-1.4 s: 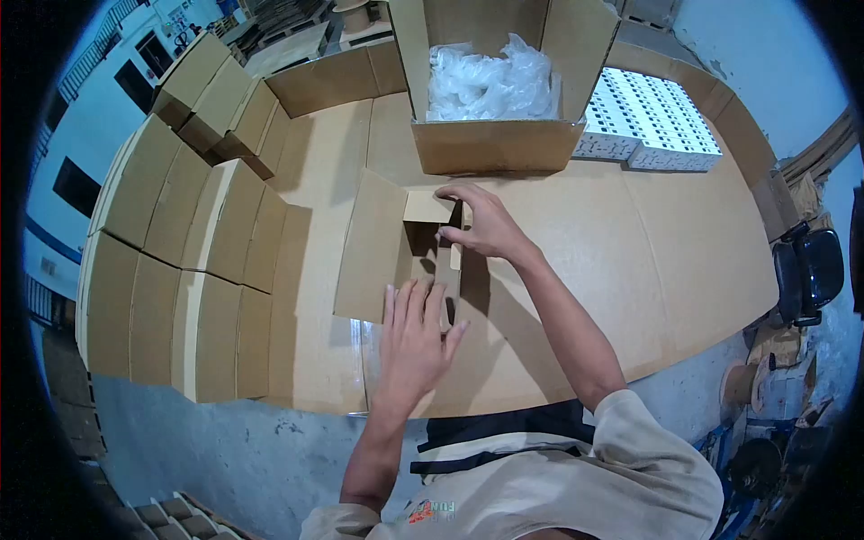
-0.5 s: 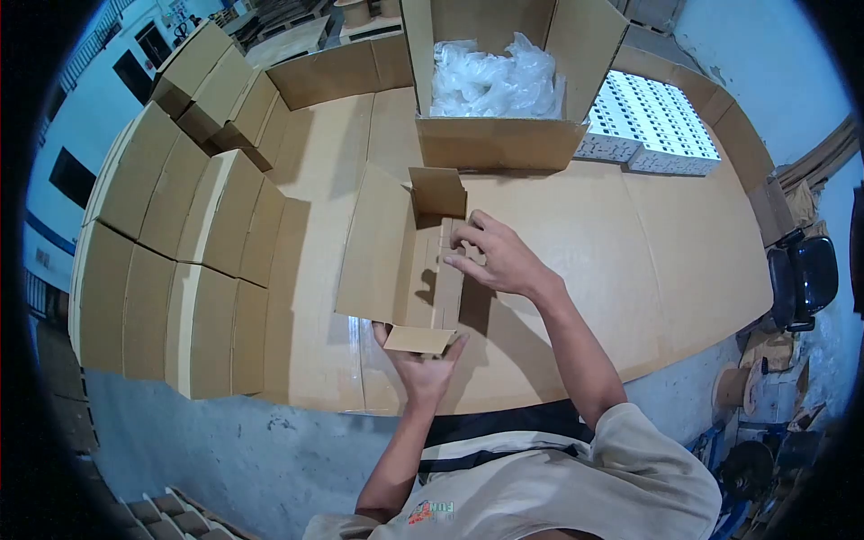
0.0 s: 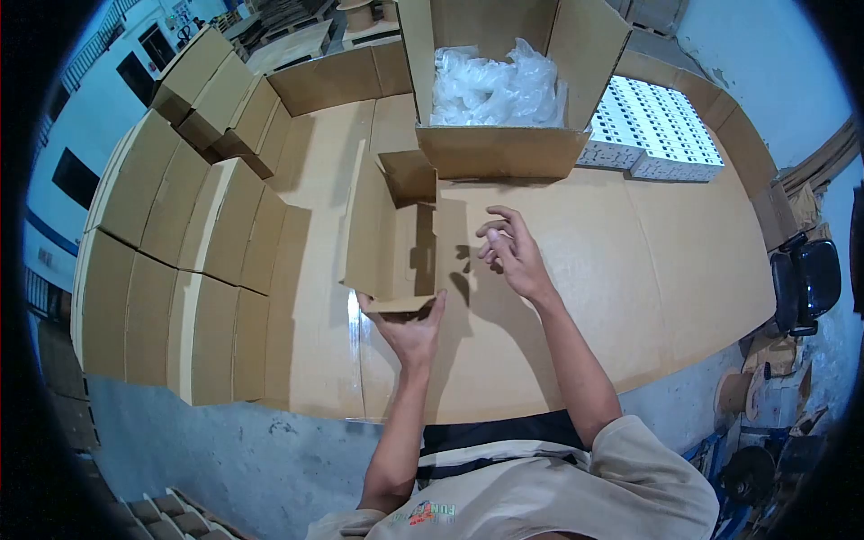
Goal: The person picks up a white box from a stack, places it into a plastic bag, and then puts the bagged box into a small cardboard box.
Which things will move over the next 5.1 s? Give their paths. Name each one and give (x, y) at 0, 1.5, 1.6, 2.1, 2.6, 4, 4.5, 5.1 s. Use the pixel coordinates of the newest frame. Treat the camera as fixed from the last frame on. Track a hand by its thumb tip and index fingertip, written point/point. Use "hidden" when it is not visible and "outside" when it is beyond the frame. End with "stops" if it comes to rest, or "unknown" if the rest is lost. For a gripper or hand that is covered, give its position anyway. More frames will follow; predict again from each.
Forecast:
small brown cardboard box: (398, 232) (399, 205) stops
small white box with logo: (655, 167) (655, 167) (655, 167) (655, 166) (656, 175) (528, 183) (525, 196) (529, 195)
left hand: (446, 296)/(363, 280) (517, 273)/(510, 246) (522, 242)/(515, 222) (526, 207)/(520, 192) (526, 209)/(522, 192) (509, 202)/(502, 191) (503, 212)/(501, 195) (515, 207)/(494, 179)
right hand: (489, 234)/(489, 215) (591, 223)/(603, 199) (626, 209)/(640, 186) (649, 181)/(659, 154) (662, 186)/(668, 169) (547, 206)/(555, 188) (545, 214)/(556, 189) (553, 222)/(562, 182)

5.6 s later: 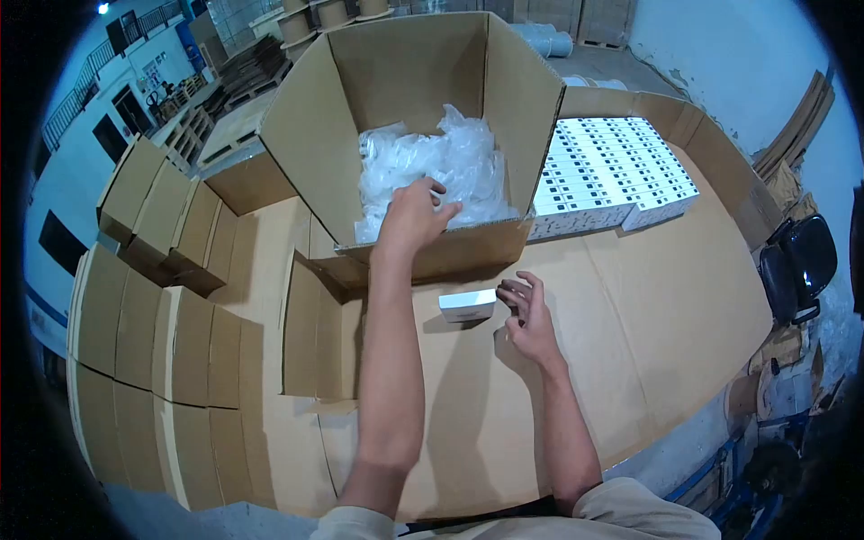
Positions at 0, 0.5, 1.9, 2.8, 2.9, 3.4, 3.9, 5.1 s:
clear plastic bag: hidden hidden (447, 162) (465, 338) (468, 354) (478, 356) (474, 362) (455, 355)
left hand: (455, 204)/(442, 192) (458, 204)/(452, 203) (468, 173)/(444, 136) (432, 321)/(453, 313) (442, 343)/(458, 341) (449, 349)/(454, 353) (434, 346)/(441, 352) (445, 347)/(434, 345)
right hand: (515, 322)/(517, 275) (511, 320)/(516, 276) (511, 320)/(514, 277) (534, 330)/(509, 344) (532, 337)/(499, 354) (519, 329)/(510, 338) (517, 334)/(513, 331) (479, 350)/(485, 346)

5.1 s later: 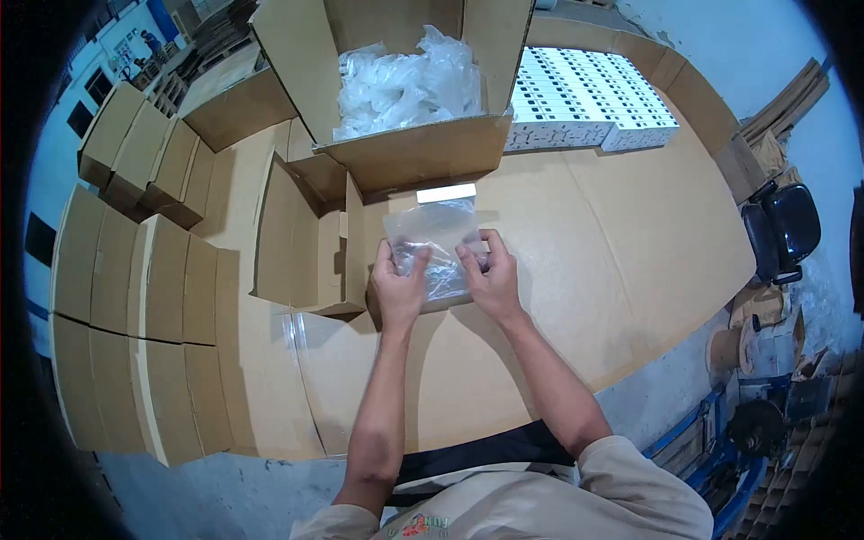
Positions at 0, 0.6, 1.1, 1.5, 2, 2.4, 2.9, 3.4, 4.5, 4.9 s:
small white box with logo: (447, 198) (447, 198) (447, 198) (447, 198) (447, 198) (447, 198) (447, 198) (447, 198) (450, 202) (481, 180)
clear plastic bag: (435, 252) (452, 263) (455, 267) (454, 267) (452, 268) (451, 271) (445, 265) (446, 268) (452, 252) (453, 252)
left hand: (424, 244)/(413, 244) (456, 271)/(436, 250) (461, 275)/(442, 252) (457, 269)/(441, 253) (457, 269)/(444, 255) (465, 275)/(445, 252) (464, 275)/(442, 248) (460, 279)/(448, 257) (453, 271)/(441, 254) (453, 271)/(442, 252)
right hand: (460, 245)/(466, 244) (494, 228)/(487, 235) (480, 251)/(485, 232) (480, 253)/(485, 244) (469, 261)/(474, 240) (459, 259)/(465, 245) (456, 258)/(462, 246) (451, 262)/(451, 248) (465, 215)/(465, 185) (498, 200)/(515, 185)

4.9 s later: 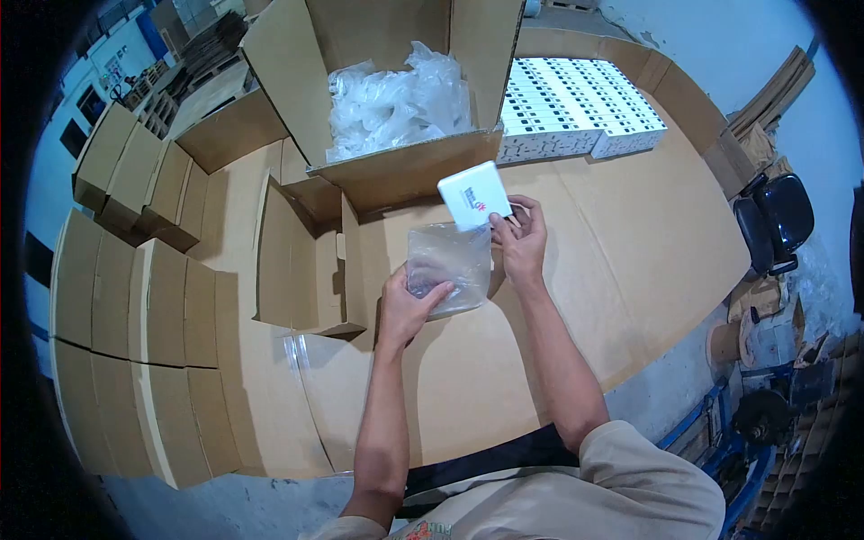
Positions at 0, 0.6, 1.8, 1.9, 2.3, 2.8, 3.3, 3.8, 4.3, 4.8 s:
small white box with logo: (474, 196) (463, 206) (444, 242) (446, 246) (434, 247) (436, 251) (436, 267) (439, 262) stops
clear plastic bag: (450, 269) (452, 272) (446, 294) (447, 295) (442, 288) (439, 279) (438, 266) (438, 257) stops
left hand: (451, 287)/(439, 269) (450, 285)/(437, 267) (419, 259)/(424, 258) (420, 257)/(426, 257) (408, 249)/(416, 250) (394, 239)/(404, 232) (391, 238)/(404, 227) (391, 238)/(410, 226) (389, 236)/(403, 221) (426, 255)/(425, 242)
right hand: (492, 215)/(508, 199) (491, 214)/(499, 206) (468, 230)/(470, 218) (468, 233)/(469, 221) (459, 252)/(459, 219) (454, 250)/(451, 221) (454, 250)/(451, 240) (459, 239)/(455, 232) (451, 253)/(450, 220) (457, 254)/(454, 243)

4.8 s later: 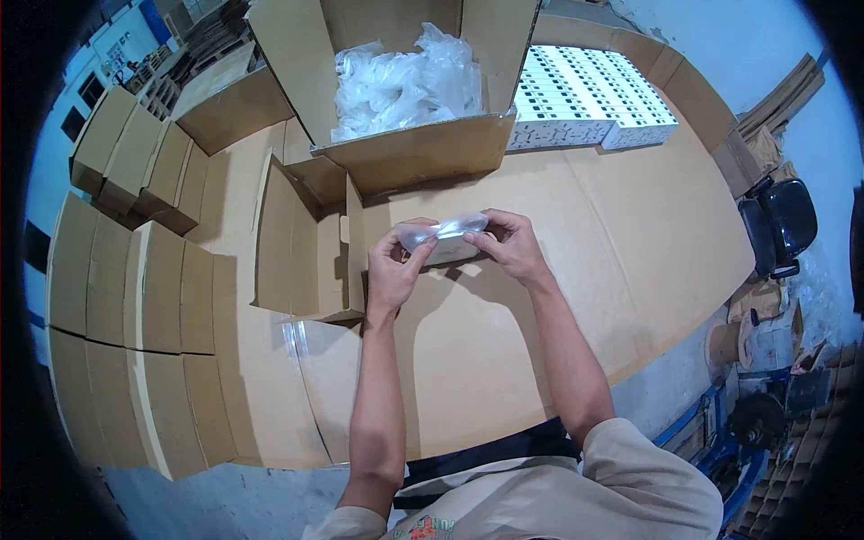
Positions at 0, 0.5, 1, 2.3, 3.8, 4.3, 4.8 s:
small white box with logo: (447, 243) (446, 242) (447, 240) (456, 225) (438, 220) (315, 173) (306, 176)
clear plastic bag: (444, 238) (442, 238) (443, 236) (445, 219) (431, 217) (309, 169) (303, 173)
left hand: (434, 240)/(432, 227) (424, 229)/(421, 229) (422, 224)/(413, 231) (452, 243)/(448, 233) (436, 318)/(398, 277) (430, 377)/(414, 348) (429, 380)/(416, 352)
right hand: (465, 241)/(462, 228) (471, 222)/(473, 224) (483, 230)/(475, 215) (469, 228)/(469, 209) (470, 225)/(468, 207) (355, 175)/(349, 158) (340, 170)/(324, 160)

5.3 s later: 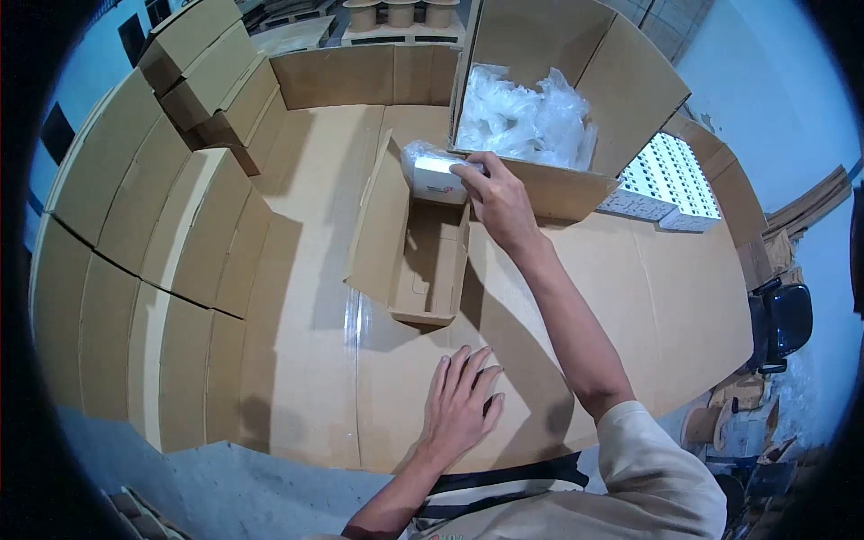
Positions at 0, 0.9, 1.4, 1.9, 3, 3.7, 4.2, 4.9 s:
clear plastic bag: (435, 173) (441, 189) stops
small white box with logo: hidden (693, 224) (693, 224) (693, 224) (685, 235) (609, 234) (560, 236) (551, 244)
left hand: (500, 398)/(497, 371) (512, 384)/(512, 354) (538, 303)/(540, 276) (537, 255)/(530, 231) (540, 254)/(532, 227) (537, 264)/(526, 236) (517, 237)/(520, 234) (519, 258)/(517, 237)
right hand: (469, 183)/(456, 167) (524, 234)/(506, 190) (629, 263)/(634, 227) (680, 241)/(696, 214) (682, 245)/(690, 232) (604, 244)/(614, 226) (563, 255)/(567, 240) (559, 260)/(572, 241)

